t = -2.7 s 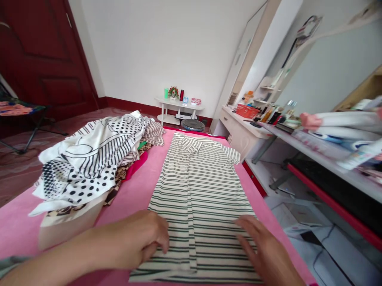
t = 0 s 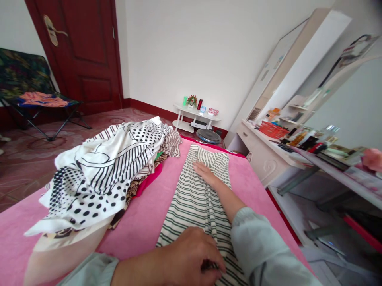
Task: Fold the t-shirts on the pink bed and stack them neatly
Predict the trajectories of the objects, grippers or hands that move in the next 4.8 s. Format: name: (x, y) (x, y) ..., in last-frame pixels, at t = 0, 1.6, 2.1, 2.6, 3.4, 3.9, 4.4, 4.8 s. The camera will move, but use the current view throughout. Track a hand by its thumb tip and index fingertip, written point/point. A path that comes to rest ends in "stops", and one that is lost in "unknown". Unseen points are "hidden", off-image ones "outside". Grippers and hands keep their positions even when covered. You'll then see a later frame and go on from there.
green-and-white striped t-shirt: (196, 203) (207, 223) (203, 215) (201, 210) (203, 225) (209, 243) (208, 182) (206, 183)
left hand: (218, 273)/(224, 275) (218, 196)/(217, 190) (206, 179)/(209, 169) (201, 168)/(201, 164) (152, 248)/(176, 252) outside (197, 163)/(192, 155) (189, 174)/(190, 169)
right hand: (194, 167)/(193, 163) (198, 283)/outside unknown

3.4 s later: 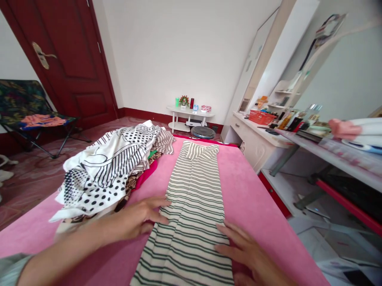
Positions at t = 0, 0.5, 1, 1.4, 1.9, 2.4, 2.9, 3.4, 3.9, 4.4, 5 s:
green-and-white striped t-shirt: (192, 203) (192, 211) (198, 171) (198, 172) (195, 167) (197, 168) (198, 170) (199, 171) (194, 169) (199, 172) (199, 172)
left hand: (151, 225)/(170, 225) (153, 260)/(165, 269) (186, 155)/(182, 150) (182, 167)/(183, 162) (198, 178)/(196, 167) (198, 182)/(195, 170) (195, 183)/(199, 176) stops

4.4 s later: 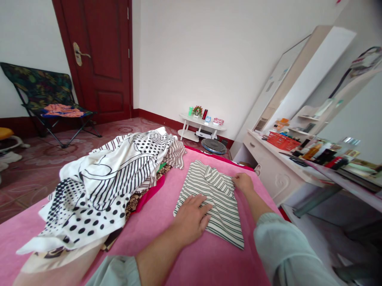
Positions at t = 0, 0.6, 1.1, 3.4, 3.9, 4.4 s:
green-and-white striped t-shirt: (212, 199) (212, 200) (209, 198) (242, 225) (244, 230) (245, 232)
left hand: (209, 217)/(214, 206) (209, 216)/(214, 207) (209, 217)/(214, 207) (213, 243)/(218, 212) (210, 252)/(219, 250) (229, 232)/(217, 214)
right hand: (234, 179)/(234, 180) (213, 183)/(217, 179) (220, 176)/(218, 173) (272, 223)/(276, 221) (270, 240)/(264, 225) (272, 245)/(264, 221)

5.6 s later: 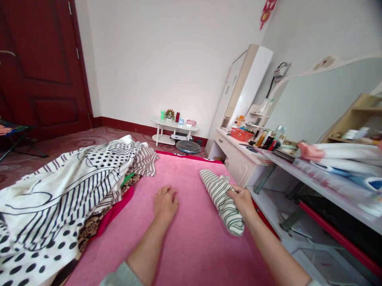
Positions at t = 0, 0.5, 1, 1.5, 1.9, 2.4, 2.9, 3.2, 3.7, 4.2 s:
green-and-white striped t-shirt: (221, 199) (220, 165) (215, 172) (215, 172) (213, 174) (214, 176) (219, 179) stops
white t-shirt with black dots and cartoon print: (63, 191) (63, 191) (63, 191) (63, 191) (63, 191) (63, 191) (63, 191) (63, 191) (63, 191) (67, 201)
left hand: (173, 198)/(176, 191) (175, 198)/(178, 192) (175, 198)/(178, 192) (175, 198)/(178, 192) (175, 198)/(178, 192) (175, 198)/(178, 192) (176, 198)/(178, 193) (184, 209)/(180, 196) (184, 242)/(178, 218) (58, 208)/(63, 175)
right hand: (227, 191)/(222, 186) (224, 163)/(221, 160) (218, 170)/(218, 172) (201, 175)/(204, 169) (223, 176)/(230, 171) (226, 176)/(231, 168) (214, 187)/(218, 180) (213, 201)/(220, 193) (210, 215)/(216, 205) (210, 215)/(216, 205)

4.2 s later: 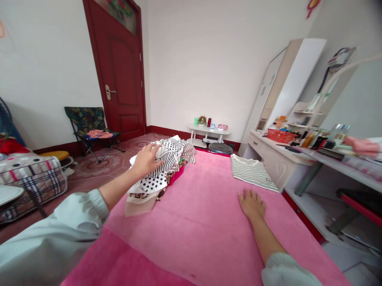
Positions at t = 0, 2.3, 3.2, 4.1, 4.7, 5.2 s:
white t-shirt with black dots and cartoon print: (156, 165) (213, 177) (203, 175) (208, 179) (205, 178) (239, 176)
left hand: (163, 160)/(164, 147) (221, 191)/(225, 192) (211, 188)/(209, 173) (207, 187)/(207, 185) (194, 161)/(192, 162) (204, 170)/(201, 170)
right hand: (241, 193)/(246, 189) (273, 181)/(272, 180) (230, 186)/(233, 177) (253, 175)/(255, 180) (228, 197)/(228, 177) (297, 180)/(299, 172)

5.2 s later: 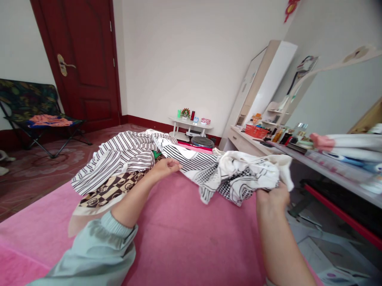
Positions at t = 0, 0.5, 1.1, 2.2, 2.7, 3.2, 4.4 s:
white t-shirt with black dots and cartoon print: (221, 171) (193, 187) (195, 200) (210, 191) (218, 190) (195, 197) (175, 219)
left hand: (183, 166)/(180, 166) (183, 156)/(189, 162) (182, 206)/(198, 209) (186, 167)/(186, 163) (173, 168)/(174, 169) (151, 153)/(155, 149) unknown
right hand: (275, 173)/(278, 165) (198, 179)/(196, 181) (211, 186)/(212, 184) (245, 163)/(247, 163) (274, 164)/(274, 163) (241, 179)/(242, 179) (241, 254)/(232, 249)

